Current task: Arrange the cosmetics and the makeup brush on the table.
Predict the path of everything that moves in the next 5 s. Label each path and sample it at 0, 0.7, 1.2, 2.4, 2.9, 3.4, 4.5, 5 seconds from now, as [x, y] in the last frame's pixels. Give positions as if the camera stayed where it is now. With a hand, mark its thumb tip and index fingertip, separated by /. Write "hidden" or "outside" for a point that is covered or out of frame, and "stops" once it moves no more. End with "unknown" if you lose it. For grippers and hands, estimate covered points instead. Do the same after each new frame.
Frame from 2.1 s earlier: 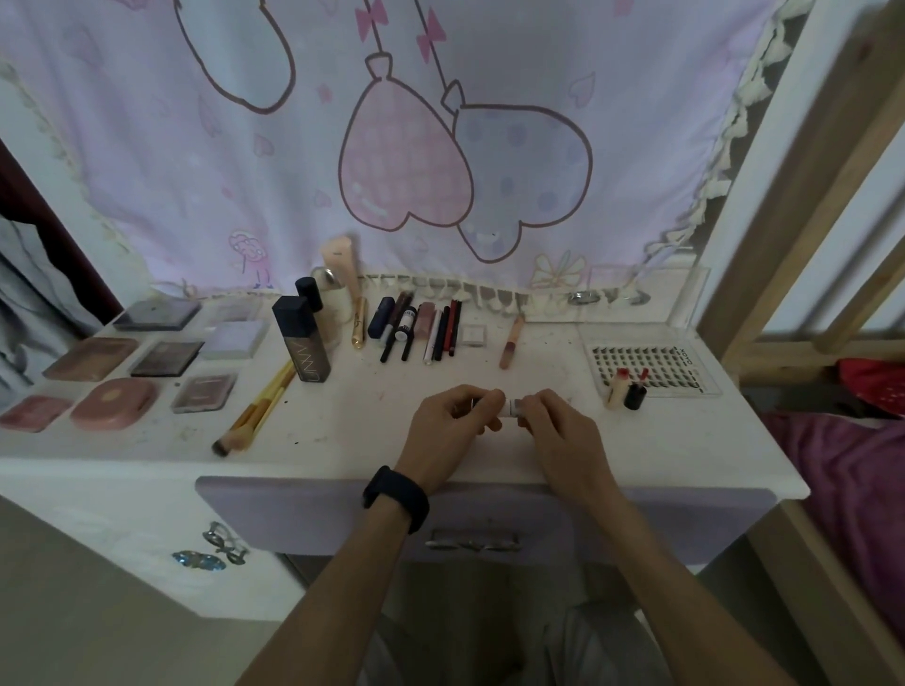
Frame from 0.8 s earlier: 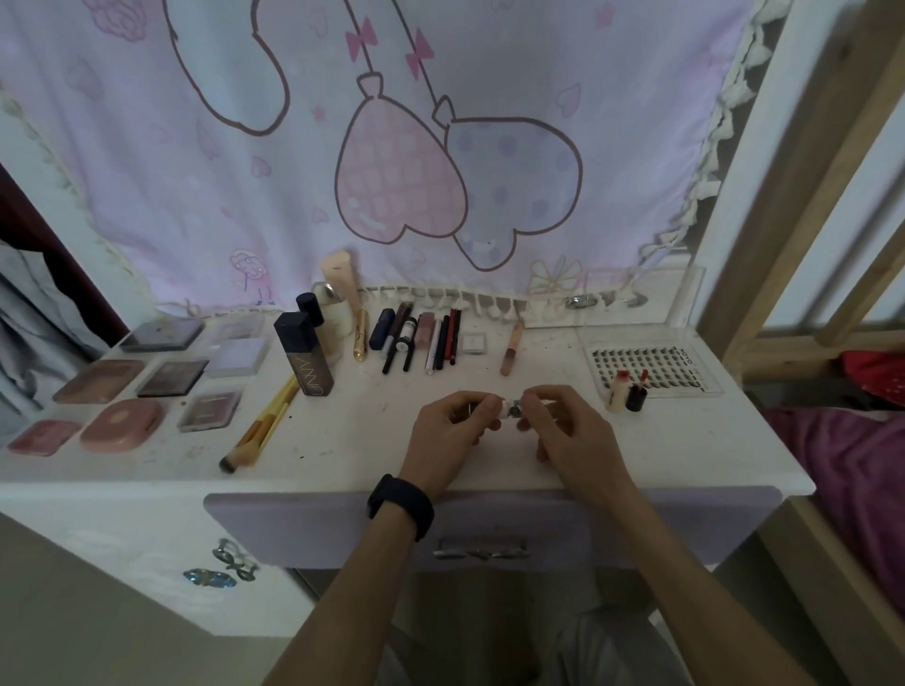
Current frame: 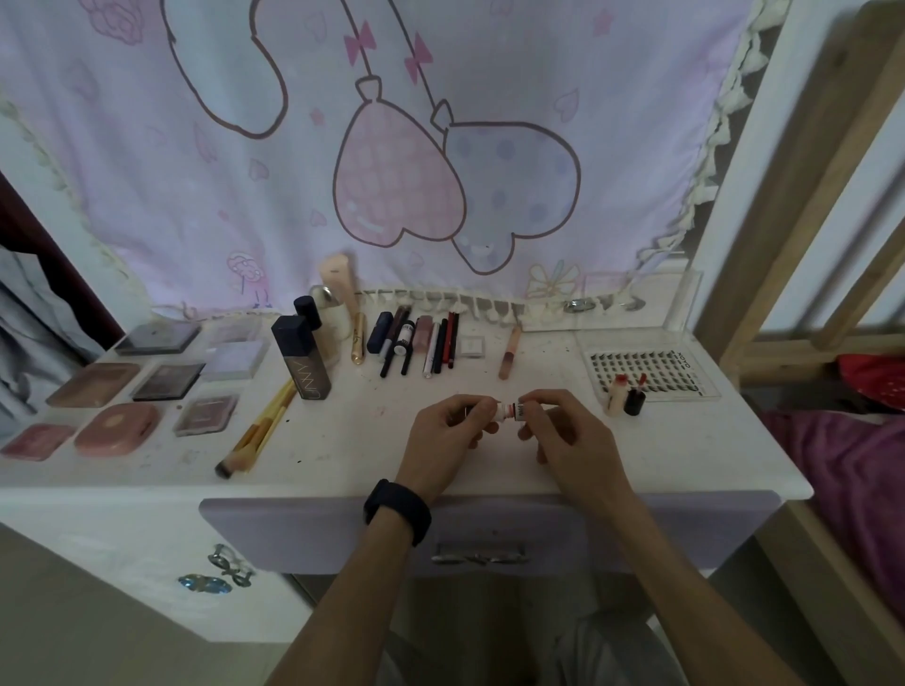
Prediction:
small white-labelled lip tint bottle: [502, 412] [492, 405] [482, 397] [631, 414] stops
black lip tint cap with applicator: [520, 412] [533, 403] [536, 402] [689, 415] [651, 419] stops
left hand: [485, 400]/[497, 401] [475, 394]/[491, 400] [467, 386]/[484, 396] [636, 418]/[622, 419] [629, 427]/[609, 419] [632, 425]/[611, 423] [510, 386]/[500, 370] [493, 353]/[487, 372]
right hand: [526, 406]/[521, 398] [543, 400]/[534, 391] [536, 413]/[529, 393] [677, 423]/[682, 417] [647, 426]/[656, 429] [648, 421]/[653, 422] [550, 464]/[551, 447] [550, 465]/[555, 445]

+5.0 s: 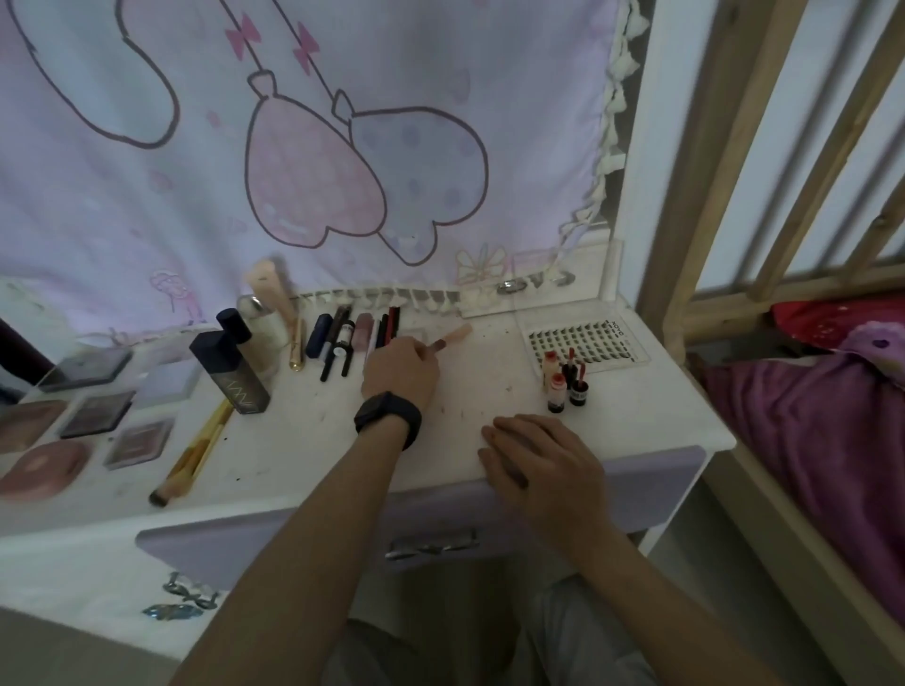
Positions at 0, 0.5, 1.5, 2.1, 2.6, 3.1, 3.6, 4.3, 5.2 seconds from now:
peach lip gloss tube: [455, 335] [435, 379] [464, 406] [442, 413] [442, 417] [414, 376] [414, 405] stops
mauve lip gloss cap with wand: [436, 347] [383, 389] [435, 413] [459, 412] [460, 414] [449, 381] [446, 399] [456, 402] [460, 394]
left hand: [429, 344]/[427, 364] [360, 386]/[372, 381] [418, 413]/[429, 404] [430, 396]/[441, 412] [425, 392]/[417, 443] [412, 369]/[415, 369] [411, 406]/[414, 393] [408, 408]/[414, 398] [393, 398]/[403, 398]
right hand: [488, 448]/[493, 429] [470, 407]/[478, 378] [461, 375]/[458, 426] [470, 386]/[466, 420] [474, 382]/[478, 433] [462, 353]/[469, 406] [453, 397]/[451, 389] [467, 397]/[460, 392] [470, 386]/[466, 379]

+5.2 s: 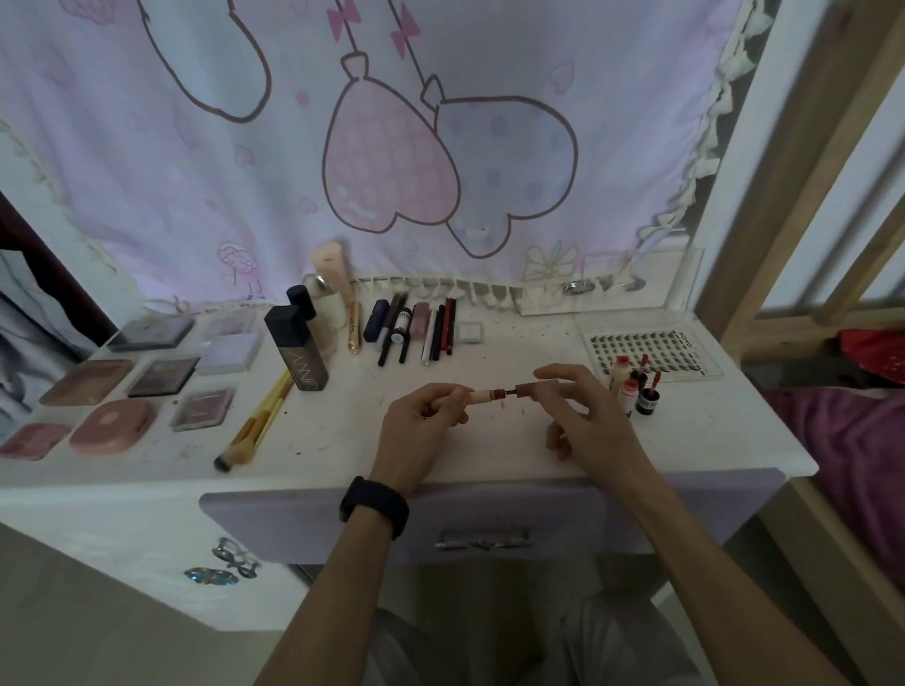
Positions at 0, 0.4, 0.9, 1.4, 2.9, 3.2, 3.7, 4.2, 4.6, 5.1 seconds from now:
peach lip gloss tube: [477, 397] [476, 400] [469, 400] [465, 395] [566, 411] [574, 416] [586, 412] [587, 411] [589, 411] [589, 420]
mauve lip gloss cap with wand: [529, 390] [531, 397] [541, 400] [552, 395] [612, 423] [613, 426] [619, 433] [625, 432] stops
left hand: [460, 388]/[470, 389] [457, 387]/[469, 396] [449, 380]/[464, 403] [443, 379]/[461, 402] [578, 412]/[562, 440] [584, 400]/[568, 440] [595, 411]/[591, 439] [604, 414]/[592, 432] [606, 412]/[592, 426] [588, 413]/[583, 419]
right hand: [541, 384]/[536, 376] [544, 389]/[536, 390] [556, 403]/[541, 389] [569, 399]/[549, 384] [601, 426]/[606, 417] [600, 432]/[611, 424] [609, 466]/[612, 437] [612, 457]/[612, 434] [612, 454]/[616, 433] [619, 465]/[624, 438]

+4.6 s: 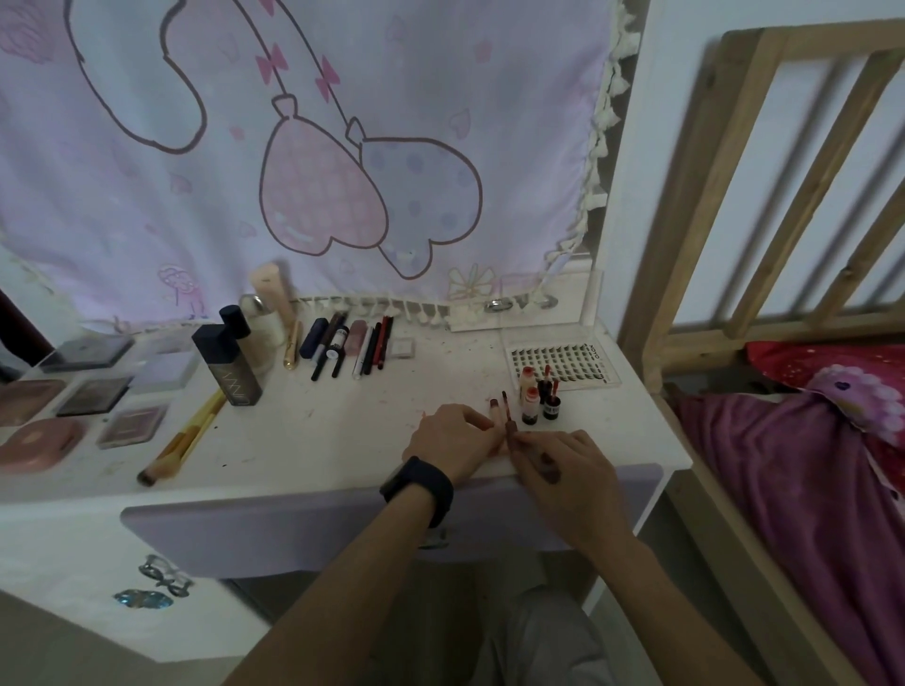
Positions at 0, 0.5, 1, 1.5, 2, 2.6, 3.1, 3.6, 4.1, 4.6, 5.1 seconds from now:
small clear square case with white powder: [402, 348] [402, 348] [402, 348] [401, 350] [400, 352] [394, 404] [392, 410] [366, 423] [364, 424] [363, 427] [369, 420]
left hand: [510, 417]/[497, 430] [493, 418]/[488, 424] [341, 433]/[339, 412] [327, 432]/[316, 398] [327, 434]/[316, 399] [339, 419]/[336, 394] [383, 421]/[382, 390] [366, 405]/[369, 393] [339, 414]/[351, 409] [325, 406]/[341, 403] [343, 415]/[348, 405]
right hand: [516, 455]/[521, 436] [522, 465]/[527, 441] [447, 463]/[447, 449] [396, 363]/[395, 351] [399, 356]/[409, 348] [407, 399]/[396, 404] [404, 402]/[395, 393] [371, 421]/[364, 414] [383, 411]/[369, 424] [380, 422]/[379, 407] [391, 419]/[383, 408]

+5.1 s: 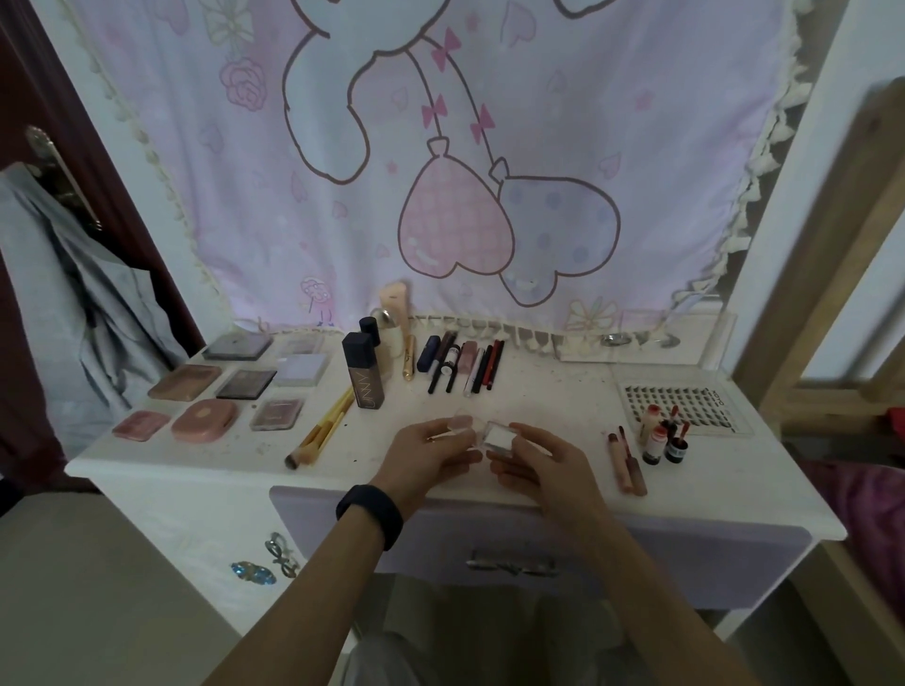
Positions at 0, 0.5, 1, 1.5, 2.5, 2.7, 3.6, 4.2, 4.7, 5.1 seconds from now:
small clear square case with white powder: [493, 437] [453, 464] [421, 448] [282, 448] [287, 462] hidden hidden [287, 452] stops
yellow makeup brushes: [321, 429] [321, 429] [321, 429] [321, 429] [321, 429] [321, 429] [339, 421] [334, 428] [329, 434] [329, 434]
left hand: [472, 429]/[473, 420] [446, 421]/[451, 419] [448, 459]/[418, 414] [304, 451]/[280, 419] [308, 448]/[284, 433] [308, 434]/[294, 418] [335, 433]/[342, 419] [395, 416]/[398, 400] [500, 382]/[492, 375] [503, 379]/[489, 378]
right hand: [514, 439]/[505, 428] [485, 430]/[483, 427] [446, 430]/[441, 428] [398, 444]/[393, 442] [419, 465]/[421, 461] [420, 465]/[422, 463] [416, 467]/[418, 464] [457, 470]/[455, 460] [511, 463]/[518, 453] [511, 465]/[519, 454]

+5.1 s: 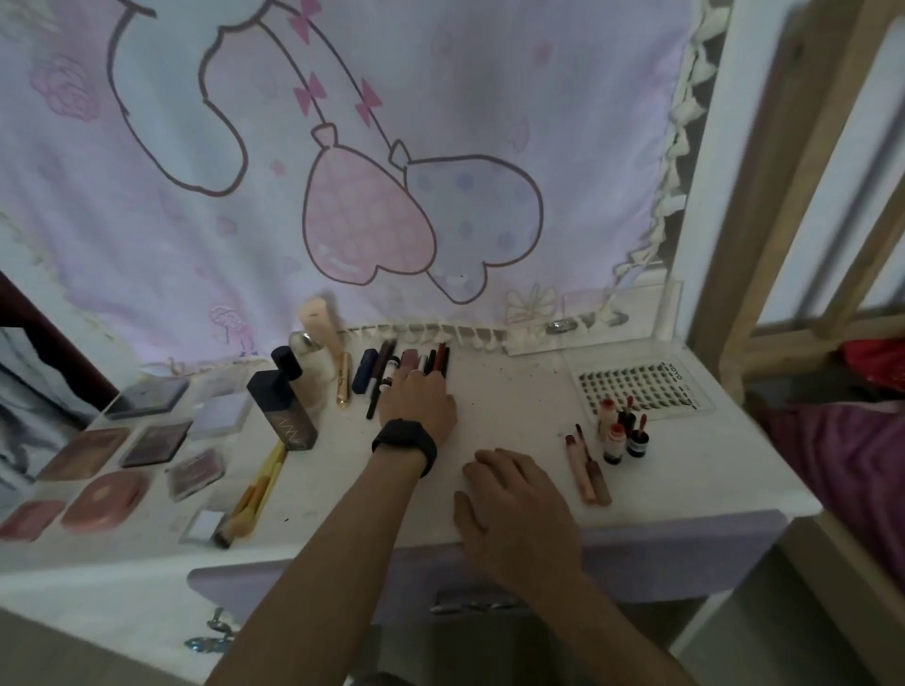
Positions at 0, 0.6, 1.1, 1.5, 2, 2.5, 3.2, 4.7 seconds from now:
thin black makeup pencil: [445, 365] [444, 408] [426, 441] [458, 461] [458, 461] [471, 471] [485, 542] [534, 436]
left hand: [447, 390]/[433, 390] [407, 428]/[415, 418] [383, 494]/[396, 477] [397, 499]/[414, 493] [399, 472]/[407, 464] [456, 491]/[478, 482] [447, 561]/[466, 571] [503, 462]/[512, 478]
right hand: [463, 493]/[472, 475] [466, 494]/[475, 472] [459, 478]/[458, 461] [483, 450]/[482, 452] [510, 475]/[498, 483] [505, 478]/[511, 515] [484, 536]/[522, 582] [586, 478]/[574, 488]

